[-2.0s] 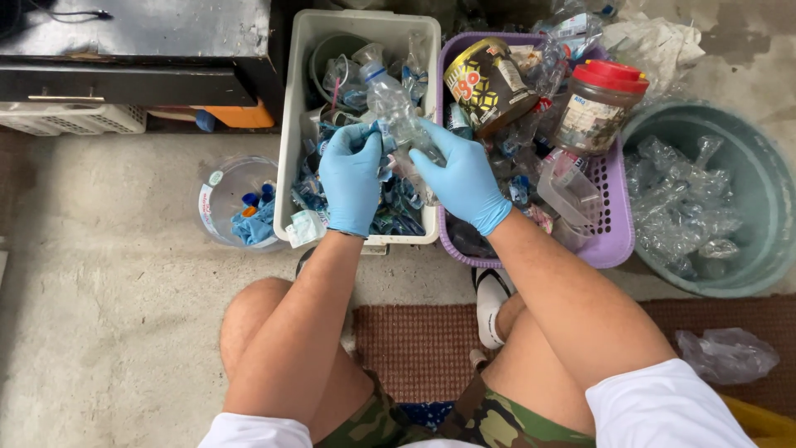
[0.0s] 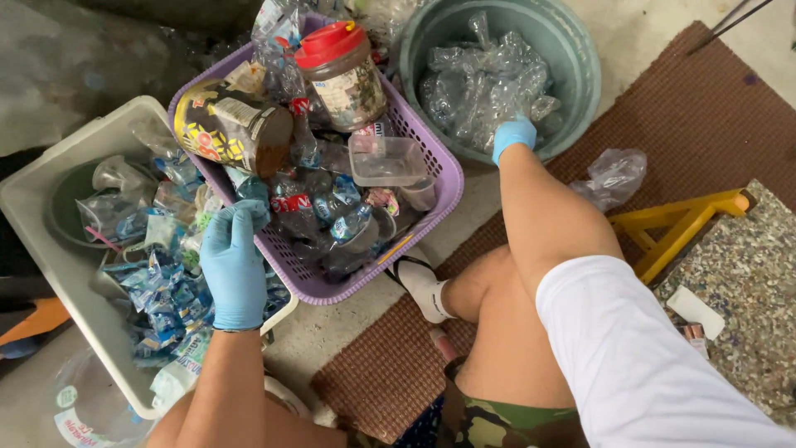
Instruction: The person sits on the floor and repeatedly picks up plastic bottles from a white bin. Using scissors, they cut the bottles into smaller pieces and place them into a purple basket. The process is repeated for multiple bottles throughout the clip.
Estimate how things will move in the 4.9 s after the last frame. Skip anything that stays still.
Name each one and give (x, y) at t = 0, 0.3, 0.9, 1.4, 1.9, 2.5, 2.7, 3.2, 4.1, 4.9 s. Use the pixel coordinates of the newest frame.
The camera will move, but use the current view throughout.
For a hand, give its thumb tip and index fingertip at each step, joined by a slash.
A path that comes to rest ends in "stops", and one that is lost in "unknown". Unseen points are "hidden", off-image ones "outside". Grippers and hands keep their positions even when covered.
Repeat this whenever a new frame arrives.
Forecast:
clear plastic bottle with blue neck ring: (348, 229) (348, 229) (348, 229) (322, 228) (291, 234) (177, 315) (123, 347) (83, 312) (72, 353) outside
blue and yellow bottle label: (350, 224) (350, 224) (350, 224) hidden hidden (182, 263) (140, 298) (102, 276) hidden (8, 322)
clear round plastic cup: (374, 229) (374, 229) (374, 229) (361, 234) (345, 241) (293, 301) stops
left hand: (242, 208)/(255, 206) (247, 203)/(258, 200) (316, 259)/(311, 238) (283, 285)/(272, 260) (265, 278)/(252, 254) (163, 310)/(152, 268) (120, 337)/(92, 296) (93, 320)/(39, 290) (8, 332)/(16, 333) outside
right hand: (503, 152)/(509, 141) (537, 127)/(536, 112) (336, 192)/(329, 186) (342, 253)/(337, 230) (316, 225)/(316, 218) (187, 295)/(172, 317) (154, 330)/(124, 354) (141, 376)/(119, 264) (271, 289)/(275, 286) (237, 283)/(216, 265)

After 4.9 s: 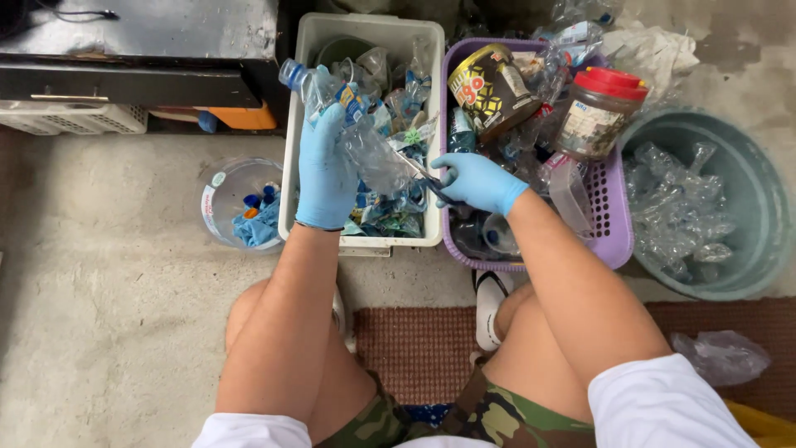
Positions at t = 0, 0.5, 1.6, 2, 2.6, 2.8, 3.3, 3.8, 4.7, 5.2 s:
clear plastic bottle with blue neck ring: (352, 123) (378, 123) (339, 121) (348, 127) (351, 131) (371, 140) (446, 156) (440, 161) stops
scissors with dark blue handles: (427, 178) (445, 205) (429, 188) (406, 211) (404, 221) (403, 226) hidden hidden hidden hidden
blue and yellow bottle label: (350, 102) (383, 104) (335, 96) (343, 98) (356, 108) (377, 120) (445, 149) (437, 151) (440, 149) (442, 142)
left hand: (338, 100)/(327, 76) (354, 91)/(374, 67) (316, 91)/(321, 71) (328, 99)/(333, 79) (342, 102)/(352, 79) (368, 110)/(373, 86) (438, 161)/(403, 109) (437, 160)/(416, 146) (382, 134)/(378, 146) (397, 139)/(397, 140)
right hand: (439, 193)/(428, 170) (452, 227)/(444, 204) (437, 206)/(434, 191) (414, 220)/(424, 218) (412, 197)/(409, 195) (429, 164)/(421, 145) (438, 172)/(468, 114) (433, 184)/(461, 122) (443, 175)/(460, 118) (437, 175)/(461, 119)

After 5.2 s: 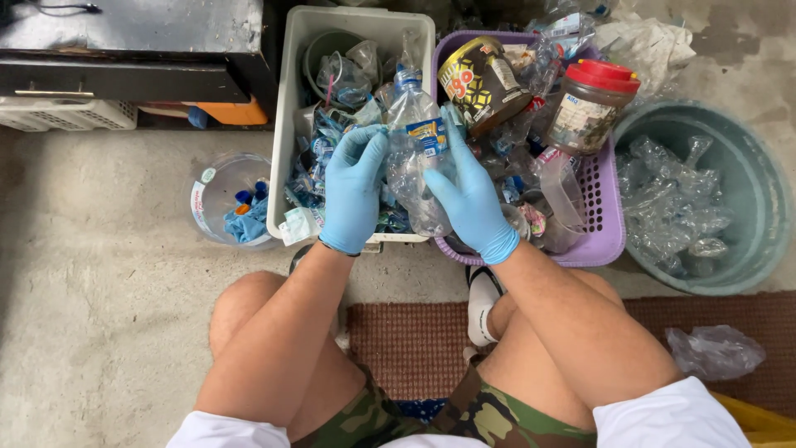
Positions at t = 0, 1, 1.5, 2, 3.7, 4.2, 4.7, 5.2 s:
clear plastic bottle with blue neck ring: (417, 154) (415, 148) (416, 144) (411, 139) (598, 90) (702, 228) (699, 213) (713, 223)
blue and yellow bottle label: (424, 136) (387, 138) (391, 135) (383, 136) hidden hidden hidden hidden
left hand: (380, 133)/(380, 133) (398, 137)/(394, 134) (390, 141)/(389, 150) (389, 140)/(386, 132) (473, 238)/(482, 226) (485, 237)/(495, 222) (478, 239)/(487, 226) (471, 243)/(481, 228)
right hand: (420, 169)/(444, 111) (424, 162)/(418, 143) (400, 175)/(437, 129) (405, 178)/(405, 134) (589, 115)/(592, 113) (651, 250)/(650, 248) (645, 223)/(639, 228) (673, 219)/(686, 231)

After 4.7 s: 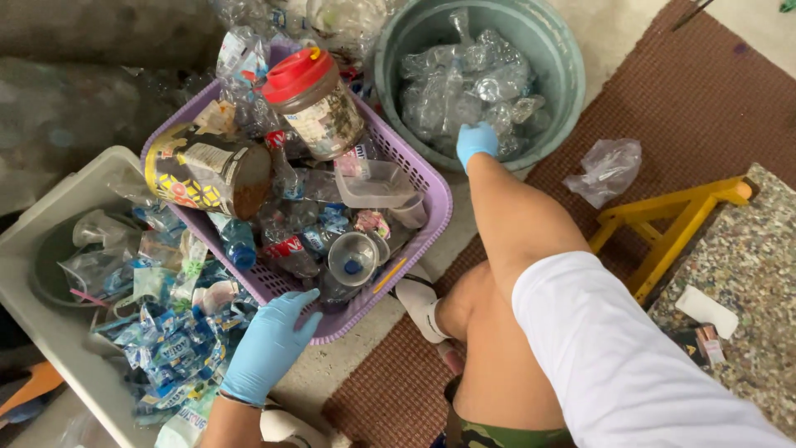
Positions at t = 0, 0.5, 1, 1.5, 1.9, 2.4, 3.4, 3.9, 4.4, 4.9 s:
blue plastic bottle with green label: (235, 239) (235, 239) (235, 239) (235, 239) (216, 235) (126, 325) outside outside outside outside
scissors with dark blue handles: hidden hidden hidden hidden hidden hidden hidden (191, 350) (138, 439) (155, 441)
left hand: (319, 315)/(320, 291) (318, 323)/(318, 298) (320, 336)/(315, 306) (292, 358)/(283, 325) (231, 387)/(222, 357) (185, 378)/(105, 342) outside outside outside outside
right hand: (468, 128)/(469, 133) (480, 111)/(499, 109) (366, 111)/(354, 110) (224, 237)/(252, 229) (206, 251)/(234, 242) (157, 330)/(166, 279) (263, 331)/(267, 322) (224, 353)/(200, 337) outside/(139, 440) outside/(161, 439)

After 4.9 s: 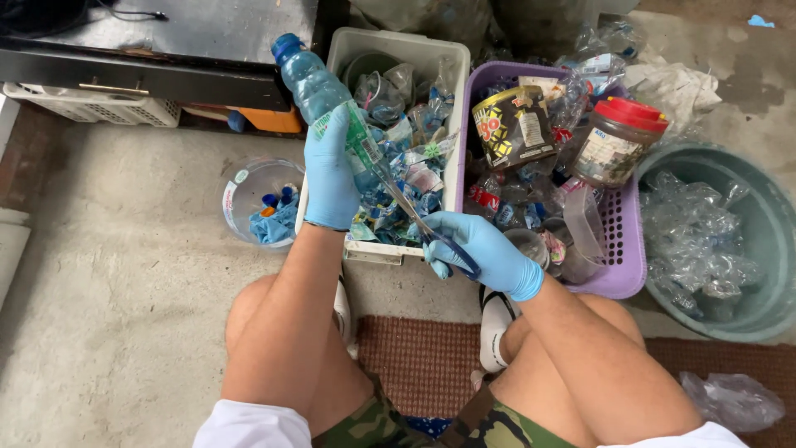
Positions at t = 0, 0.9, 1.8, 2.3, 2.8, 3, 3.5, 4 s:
blue plastic bottle with green label: (330, 112) (327, 112) (347, 132) (328, 113) stops
left hand: (346, 96)/(338, 99) (343, 115)/(328, 92) (320, 110)/(365, 116) (311, 113)/(318, 87) (311, 114)/(318, 86) (317, 115)/(321, 84) (312, 114)/(332, 88) (308, 115)/(328, 92)
right hand: (427, 249)/(418, 224) (416, 252)/(409, 240) (406, 247)/(401, 224) (415, 250)/(406, 241) (416, 249)/(408, 239) (417, 248)/(409, 238) (414, 258)/(407, 234) (411, 256)/(403, 236)

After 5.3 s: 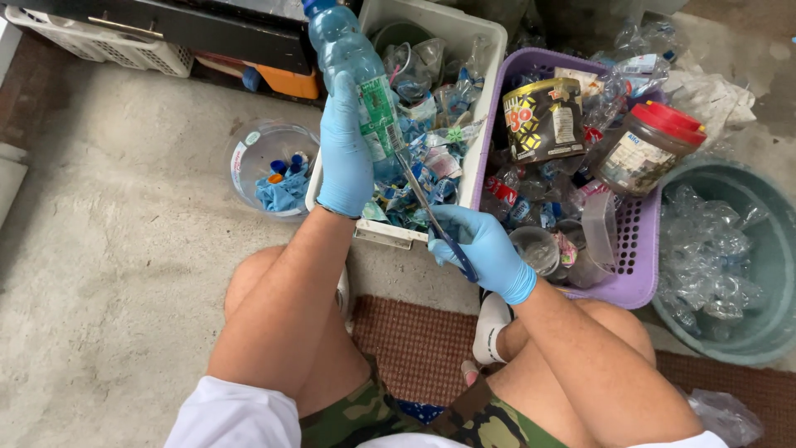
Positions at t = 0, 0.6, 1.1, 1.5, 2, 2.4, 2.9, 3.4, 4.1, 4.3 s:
blue plastic bottle with green label: (359, 87) (362, 86) (352, 91) (367, 110) (347, 90) (367, 92) (450, 137) (509, 112) (498, 119) (501, 118)
scissors with dark blue handles: (428, 212) (433, 216) (427, 215) (425, 209) (446, 181) (422, 203) hidden hidden hidden hidden
left hand: (340, 81)/(352, 55) (367, 104)/(361, 61) (330, 90)/(344, 64) (342, 98)/(364, 82) (315, 91)/(355, 63) (346, 87)/(361, 62) (447, 127)/(441, 106) (471, 177)/(471, 163) (451, 165)/(452, 166) (457, 165)/(454, 169)
right hand: (430, 248)/(422, 215) (435, 243)/(426, 228) (426, 240)/(417, 222) (423, 233)/(416, 213) (432, 210)/(443, 181) (432, 219)/(438, 215) (453, 170)/(454, 139) (488, 157)/(510, 136) (477, 167)/(501, 144) (485, 164)/(504, 142)

